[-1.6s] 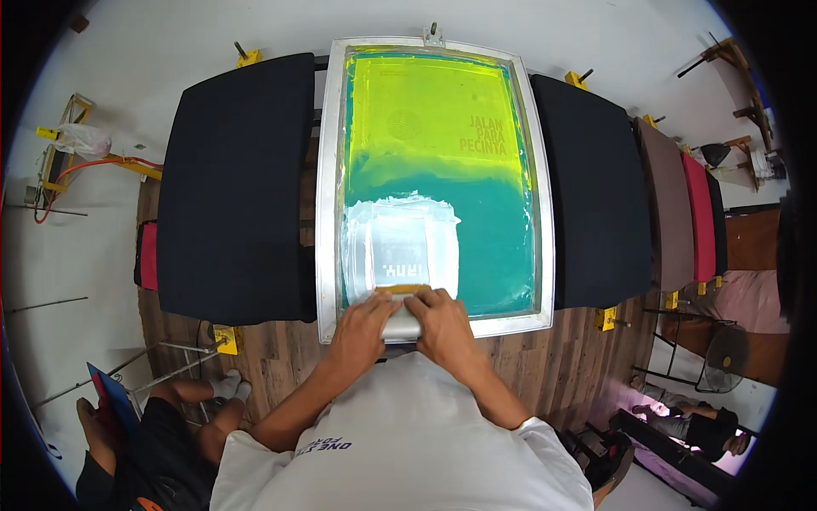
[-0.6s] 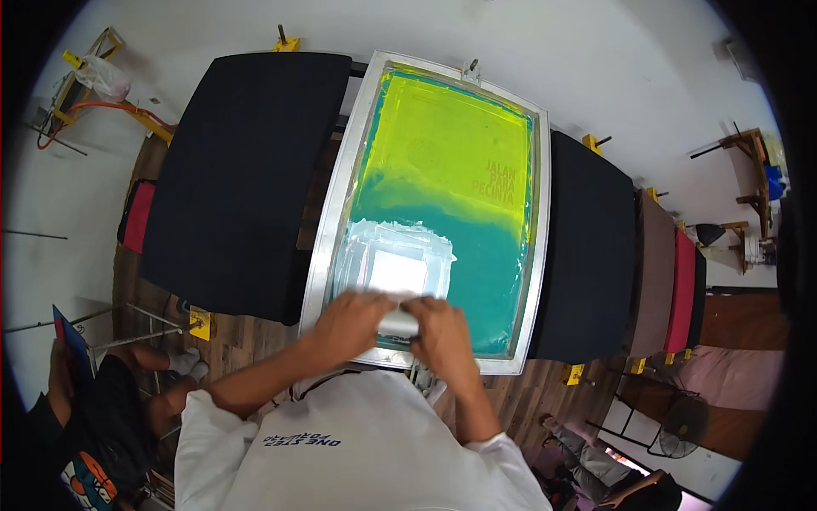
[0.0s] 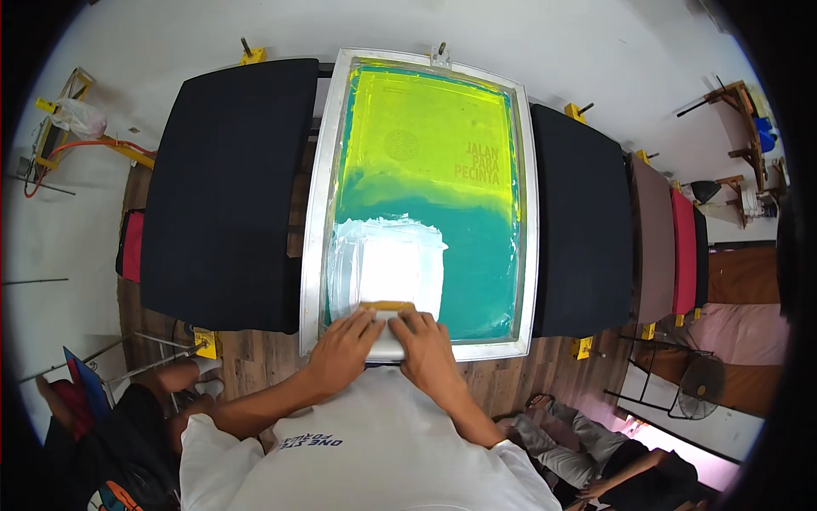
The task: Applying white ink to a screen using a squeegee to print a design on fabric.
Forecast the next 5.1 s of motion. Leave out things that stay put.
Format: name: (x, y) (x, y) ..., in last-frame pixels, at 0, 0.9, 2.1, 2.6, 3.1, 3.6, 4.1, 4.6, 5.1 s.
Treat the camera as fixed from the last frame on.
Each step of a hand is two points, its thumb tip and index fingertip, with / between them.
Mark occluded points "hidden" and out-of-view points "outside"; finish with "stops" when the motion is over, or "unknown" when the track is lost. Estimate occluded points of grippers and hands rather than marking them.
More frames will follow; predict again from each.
squeegee with metal handle and yellow blade: (386, 330) (385, 331) (382, 280) (379, 288) (380, 302) (381, 300) (378, 318) (378, 334) (378, 246)
left hand: (353, 345)/(379, 316) (351, 345)/(379, 316) (350, 298)/(377, 268) (346, 310)/(375, 280) (348, 318)/(378, 289) (346, 323)/(377, 296) (343, 337)/(375, 309) (344, 351)/(376, 325) (359, 253)/(381, 234)
right hand: (410, 349)/(395, 317) (406, 345)/(394, 322) (399, 293)/(391, 276) (394, 306)/(386, 279) (394, 313)/(389, 291) (393, 319)/(389, 298) unknown

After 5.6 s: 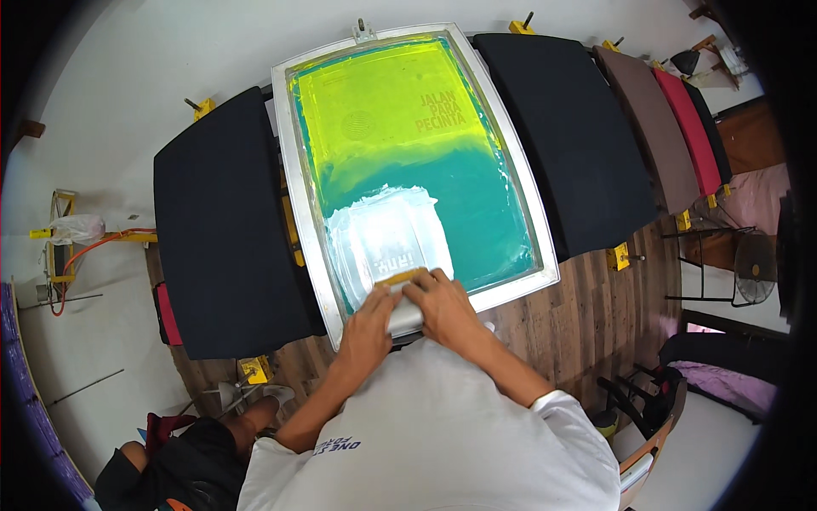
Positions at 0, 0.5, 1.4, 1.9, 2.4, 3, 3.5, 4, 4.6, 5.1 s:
squeegee with metal handle and yellow blade: (405, 304) (386, 260) (386, 262) (382, 280) (352, 253) (392, 259) (385, 266) (403, 245) (421, 299) (398, 269)
left hand: (377, 326)/(395, 290) (366, 286)/(381, 254) (361, 282)/(378, 247) (368, 291)/(388, 267) (336, 262)/(353, 240) (374, 275)/(393, 252) (362, 290)/(377, 256) (376, 260)/(396, 232) (388, 310)/(413, 284) (375, 291)/(390, 263)
right hand: (423, 308)/(409, 291) (409, 271)/(392, 255) (404, 264)/(392, 248) (413, 283)/(402, 268) (380, 255)/(367, 239) (423, 269)/(408, 255) (412, 272)/(389, 255) (432, 254)/(407, 231) (441, 306)/(426, 282) (423, 277)/(405, 260)

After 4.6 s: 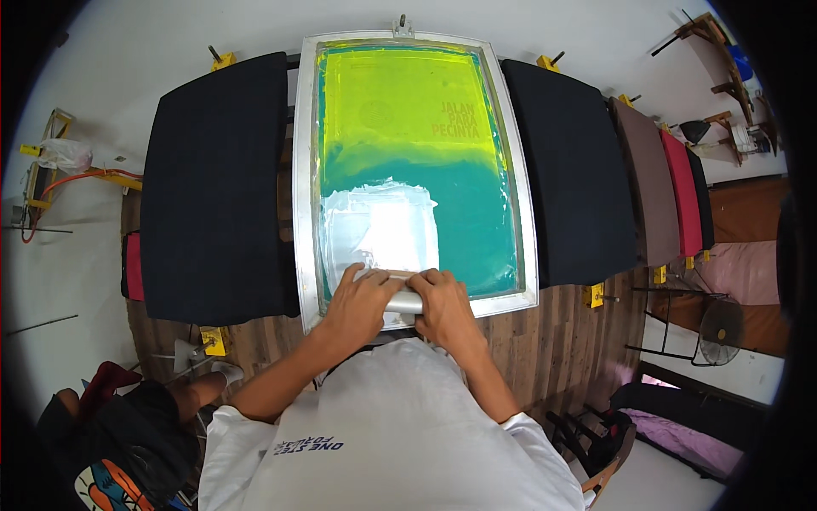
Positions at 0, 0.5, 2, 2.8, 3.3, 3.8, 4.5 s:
squeegee with metal handle and yellow blade: (403, 296) (385, 262) (393, 303) (399, 294) (388, 299) (382, 295) (397, 302)
left hand: (368, 301)/(398, 280) (358, 280)/(379, 254) (362, 316)/(382, 289) (362, 306)/(383, 282) (356, 311)/(375, 285) (353, 312)/(374, 281) (372, 322)/(382, 291)
right hand: (422, 308)/(411, 281) (409, 275)/(395, 255) (416, 321)/(402, 290) (443, 325)/(447, 325) (432, 330)/(449, 337) (429, 332)/(443, 338) (440, 333)/(457, 347)

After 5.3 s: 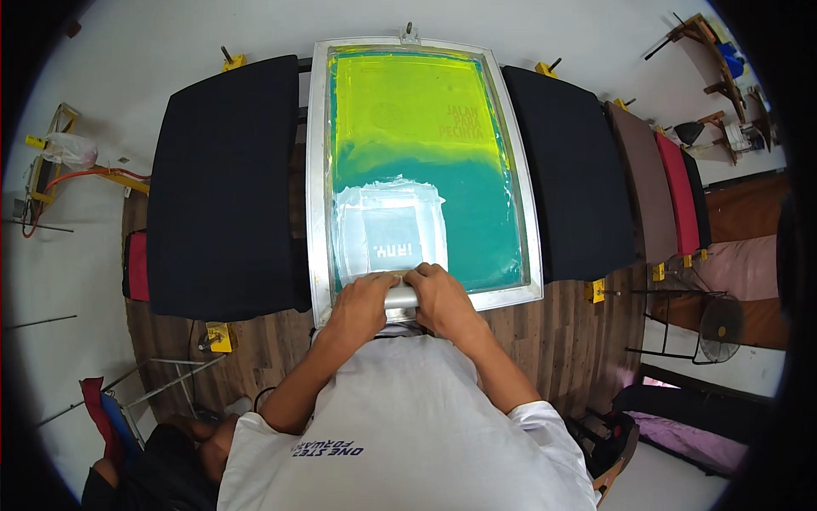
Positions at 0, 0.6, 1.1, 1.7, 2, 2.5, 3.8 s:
squeegee with metal handle and yellow blade: (401, 295) (395, 250) (391, 229) (395, 220) (409, 293) (385, 262) hidden
left hand: (376, 304)/(393, 282) (369, 261)/(390, 239) (370, 239)/(389, 223) (376, 237)/(396, 222) (383, 299)/(405, 276) (359, 276)/(378, 247) unknown
right hand: (422, 302)/(409, 284) (417, 265)/(401, 242) (413, 240)/(400, 224) (421, 237)/(408, 220) (434, 303)/(416, 278) (409, 272)/(394, 250) unknown

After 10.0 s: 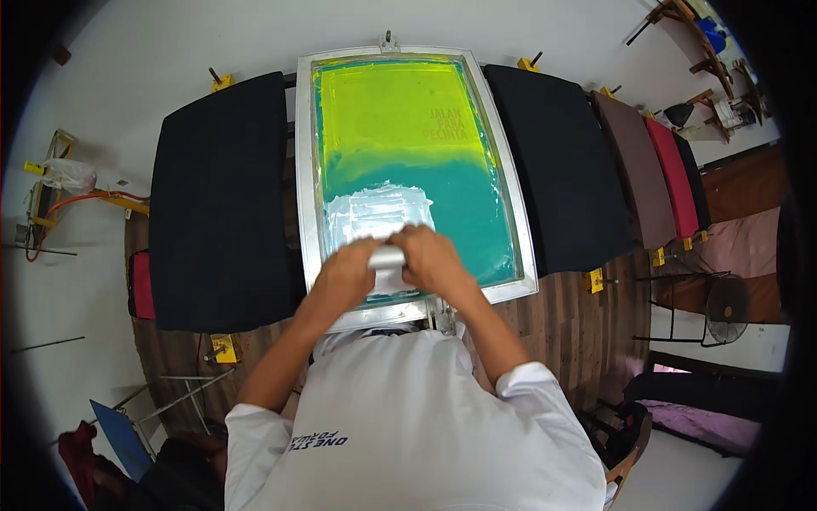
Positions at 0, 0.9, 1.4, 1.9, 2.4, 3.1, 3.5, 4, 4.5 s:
squeegee with metal handle and yellow blade: (387, 257) (384, 269) (382, 266) (384, 294) (378, 253) (381, 266) (389, 302) (394, 292) (394, 290)
left hand: (369, 270)/(383, 244) (362, 285)/(377, 253) (355, 294)/(373, 259) (359, 309)/(375, 274) (360, 265)/(375, 240) (355, 272)/(376, 247) (366, 311)/(384, 289) (378, 307)/(381, 280) (385, 303)/(382, 279)
right hand: (410, 267)/(393, 248) (406, 279)/(388, 256) (399, 282)/(385, 259) (402, 299)/(388, 277) (401, 260)/(386, 241) (398, 268)/(389, 252) (408, 306)/(397, 292) (464, 324)/(477, 297) (439, 325)/(437, 341)

